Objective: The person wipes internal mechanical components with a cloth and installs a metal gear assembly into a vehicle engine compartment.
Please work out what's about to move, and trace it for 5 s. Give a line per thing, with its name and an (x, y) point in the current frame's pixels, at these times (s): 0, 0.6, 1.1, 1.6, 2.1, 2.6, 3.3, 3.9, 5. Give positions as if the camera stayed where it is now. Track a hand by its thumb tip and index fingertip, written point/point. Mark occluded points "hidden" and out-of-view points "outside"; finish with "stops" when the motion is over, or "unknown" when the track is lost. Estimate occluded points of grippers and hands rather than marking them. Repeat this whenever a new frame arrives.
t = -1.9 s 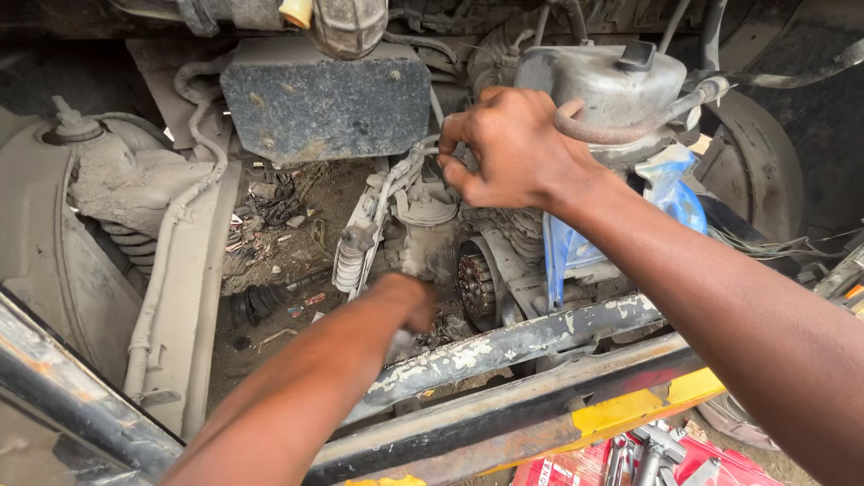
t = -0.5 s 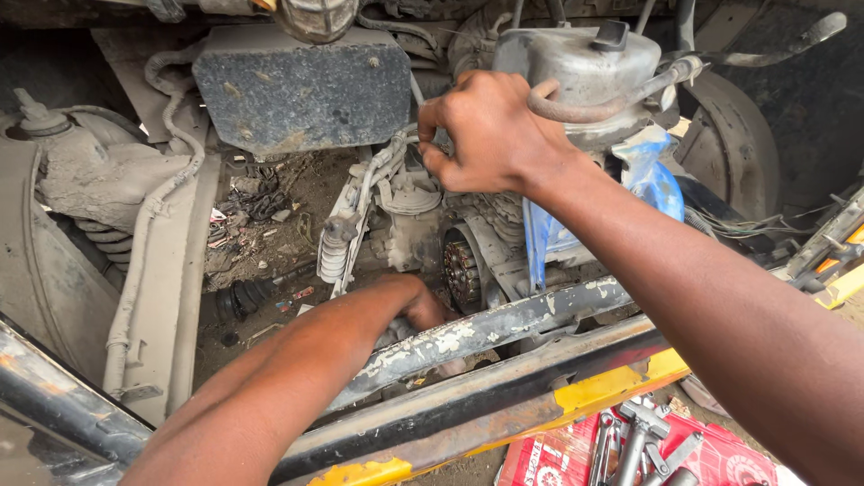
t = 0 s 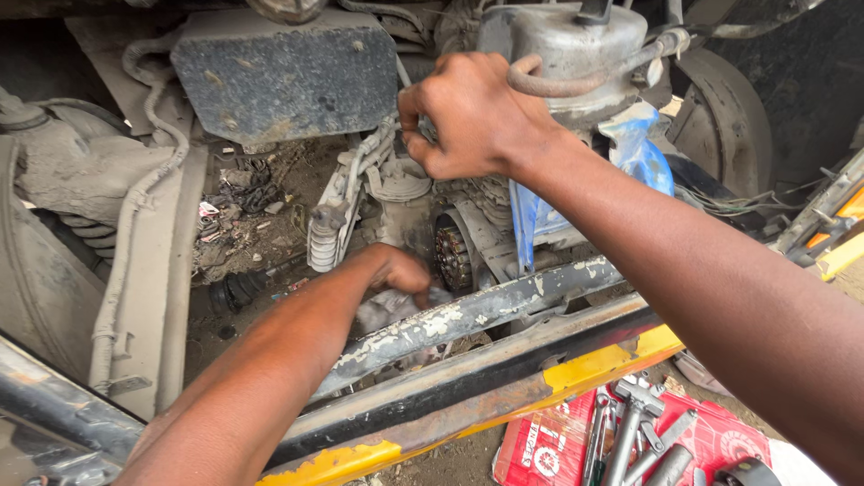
dirty grey-white cloth: (387, 312) (387, 316) (392, 250) (406, 225) (410, 265) (530, 257) (580, 222) (686, 115) (675, 111)
left hand: (426, 307)/(431, 310) (422, 325)/(433, 312) (409, 239)/(423, 218) (414, 138)/(428, 153) (399, 177)/(404, 180) (417, 236)/(424, 237) (429, 235)/(433, 230) (426, 236)/(428, 233) (424, 238)/(432, 221)
right hand: (426, 144)/(420, 130) (420, 145)/(410, 131) (445, 152)/(432, 153) (415, 158)/(398, 116) (429, 254)/(409, 230) (626, 241)/(555, 238) (600, 160)/(593, 151) outside outside

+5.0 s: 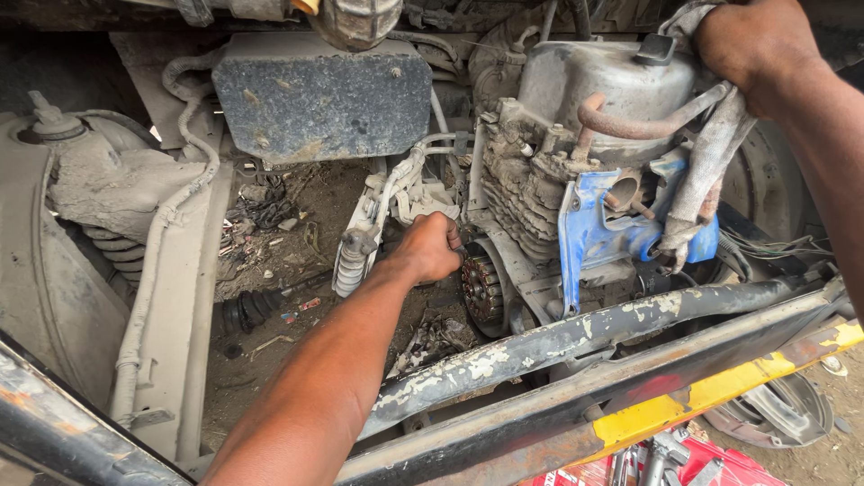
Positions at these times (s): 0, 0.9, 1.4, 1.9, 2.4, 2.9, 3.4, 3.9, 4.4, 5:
left hand: (450, 267)/(459, 250) (458, 282)/(459, 267) (457, 287)/(456, 276) (451, 291)/(449, 276) (449, 294)/(449, 279) (455, 306)/(449, 282) (471, 339)/(469, 338) (478, 341)/(479, 345) (483, 340)/(488, 343) (477, 338)/(476, 334)
right hand: (706, 22)/(708, 35) (720, 35)/(721, 6) (714, 32)/(723, 25) (712, 38)/(720, 34) (703, 44)/(710, 40) (703, 52)/(709, 53) (711, 50)/(720, 54) (713, 47)/(722, 53) (716, 34)/(722, 46) (717, 40)/(723, 52)

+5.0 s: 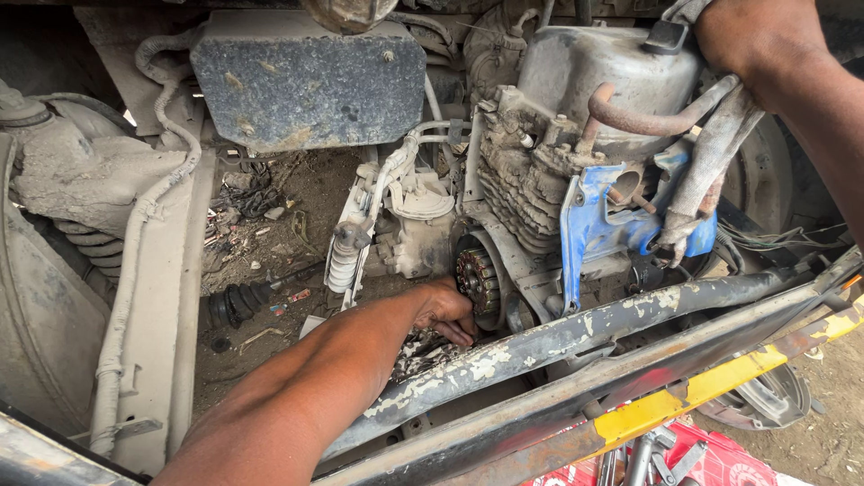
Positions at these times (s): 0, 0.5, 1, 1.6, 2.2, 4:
dirty grey-white cloth: (713, 149) (712, 146) (711, 148) (704, 140) (703, 144) (697, 163)
left hand: (472, 329)/(470, 324) (473, 328)/(471, 323) (471, 326)/(473, 325) (474, 325)/(467, 321) (468, 327)/(467, 325) (451, 327)/(448, 325)
right hand: (719, 24)/(724, 36) (719, 26)/(727, 39) (716, 16)/(717, 33) (708, 15)/(713, 32) (713, 21)/(714, 34) (767, 15)/(755, 5)

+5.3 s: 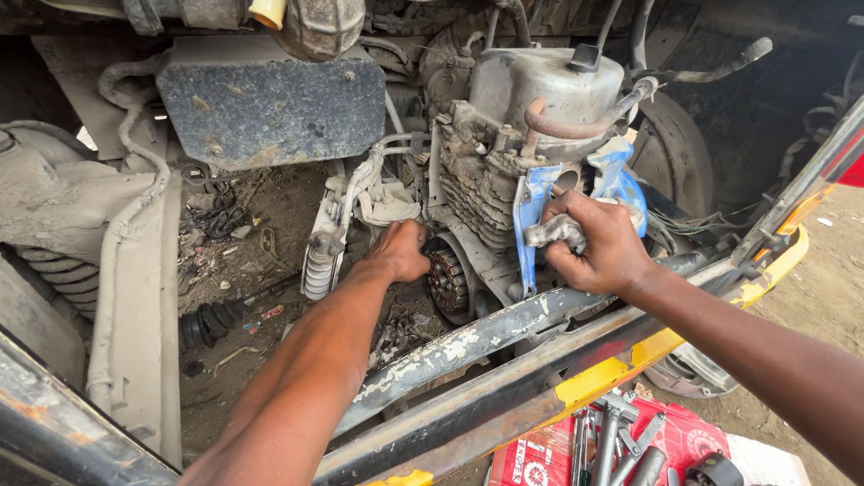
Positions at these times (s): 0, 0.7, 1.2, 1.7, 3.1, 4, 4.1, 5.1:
left hand: (414, 267)/(417, 239) (410, 266)/(418, 251) (408, 267)/(405, 241) (405, 264)/(413, 255) (408, 271)/(411, 255) (414, 263)/(417, 250) (414, 263)/(417, 251) (408, 278)/(413, 259)

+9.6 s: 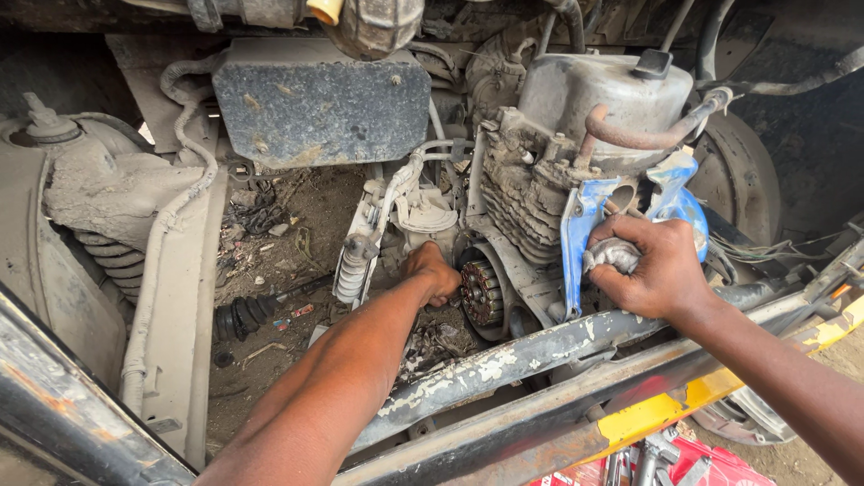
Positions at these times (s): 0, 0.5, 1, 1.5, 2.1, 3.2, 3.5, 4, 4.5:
left hand: (447, 286)/(445, 278) (444, 272)/(445, 264) (445, 260)/(446, 254) (444, 269)/(450, 262) (447, 270)/(442, 257) (440, 268)/(445, 259) (445, 259)/(452, 254) (446, 266)/(455, 257) (446, 269)/(454, 259)

